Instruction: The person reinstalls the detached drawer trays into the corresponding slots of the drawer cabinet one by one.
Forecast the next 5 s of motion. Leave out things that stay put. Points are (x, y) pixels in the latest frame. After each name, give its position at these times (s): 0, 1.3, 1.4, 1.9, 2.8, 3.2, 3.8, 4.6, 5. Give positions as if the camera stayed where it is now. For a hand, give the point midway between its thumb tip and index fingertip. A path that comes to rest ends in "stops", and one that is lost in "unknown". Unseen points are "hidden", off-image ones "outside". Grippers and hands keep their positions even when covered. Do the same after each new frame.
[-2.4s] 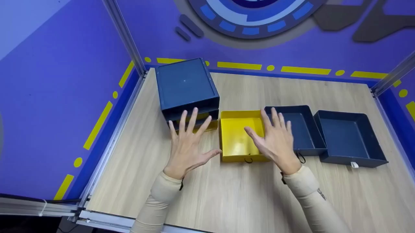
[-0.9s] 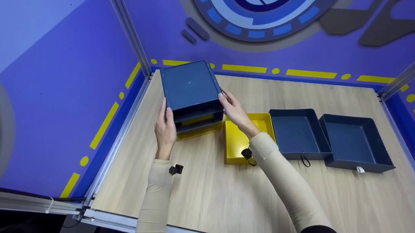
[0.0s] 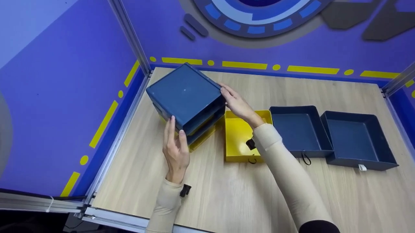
yellow drawer tray: (246, 136) (246, 136) (246, 136) (252, 141) (249, 145) (236, 152) (226, 155) (224, 154) (226, 152)
left hand: (180, 126) (180, 116) stops
right hand: (222, 88) (251, 162) (251, 162) (248, 167) (255, 172) (247, 178) (240, 180) (240, 179) (242, 176)

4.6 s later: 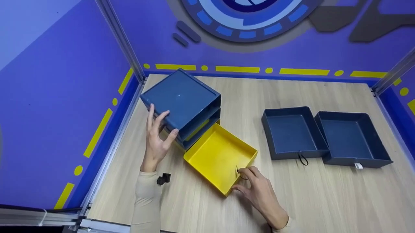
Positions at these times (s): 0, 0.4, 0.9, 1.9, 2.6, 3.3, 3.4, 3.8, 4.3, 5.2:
yellow drawer tray: (220, 158) (223, 155) (222, 154) (216, 150) (213, 148) (210, 145) (209, 145) (209, 145) (204, 142) (201, 139)
right hand: (238, 182) (240, 179) (237, 175) (231, 170) (225, 166) (219, 161) (217, 160) (219, 160) (211, 154) (205, 149)

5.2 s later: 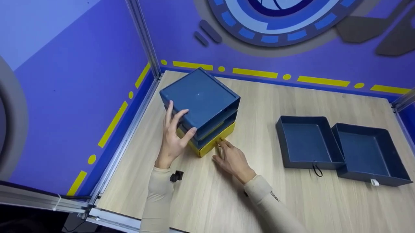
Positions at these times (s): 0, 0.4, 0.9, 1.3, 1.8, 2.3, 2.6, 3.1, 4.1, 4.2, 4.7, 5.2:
yellow drawer tray: (216, 140) (228, 142) stops
dark blue drawer tray with black loop: (309, 142) (309, 142) (309, 142) (309, 142) (309, 142) (309, 142) (310, 143) (310, 143) (304, 140) (301, 140) (288, 141) (270, 145)
right hand: (218, 150) (219, 151) (238, 151) (264, 152) (294, 155) (314, 167) (311, 165) (311, 166) (308, 167) (306, 167) (296, 170) (281, 175)

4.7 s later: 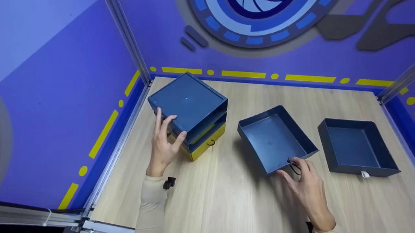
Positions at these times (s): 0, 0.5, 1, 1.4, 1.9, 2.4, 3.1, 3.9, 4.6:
dark blue drawer tray with black loop: (277, 139) (260, 144) (246, 148) (239, 150) (230, 150) (229, 150) (226, 149) (223, 145) (218, 139)
right hand: (287, 168) (273, 174) (261, 177) (256, 178) (248, 178) (247, 178) (244, 175) (239, 169) (227, 159)

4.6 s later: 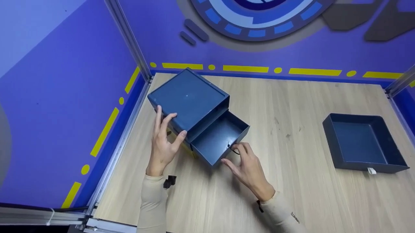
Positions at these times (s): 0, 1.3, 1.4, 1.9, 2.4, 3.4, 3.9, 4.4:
dark blue drawer tray with black loop: (220, 137) (209, 130) stops
right hand: (229, 157) (212, 138) (211, 137) (217, 137) (245, 137) (320, 150) (367, 163) (372, 165)

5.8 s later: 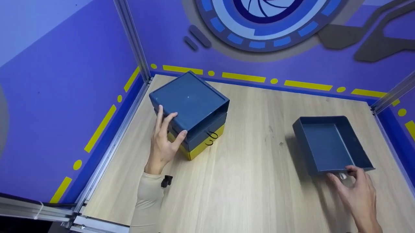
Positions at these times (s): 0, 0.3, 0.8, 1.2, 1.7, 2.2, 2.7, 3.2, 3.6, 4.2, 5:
dark blue drawer tray with white tab: (331, 144) (315, 144) (293, 146) (279, 145) (257, 150) (239, 147) (231, 144) (227, 139) stops
right hand: (341, 174) (327, 174) (309, 176) (296, 176) (279, 180) (263, 174) (255, 171) (247, 166) (247, 164) (246, 169) (243, 165)

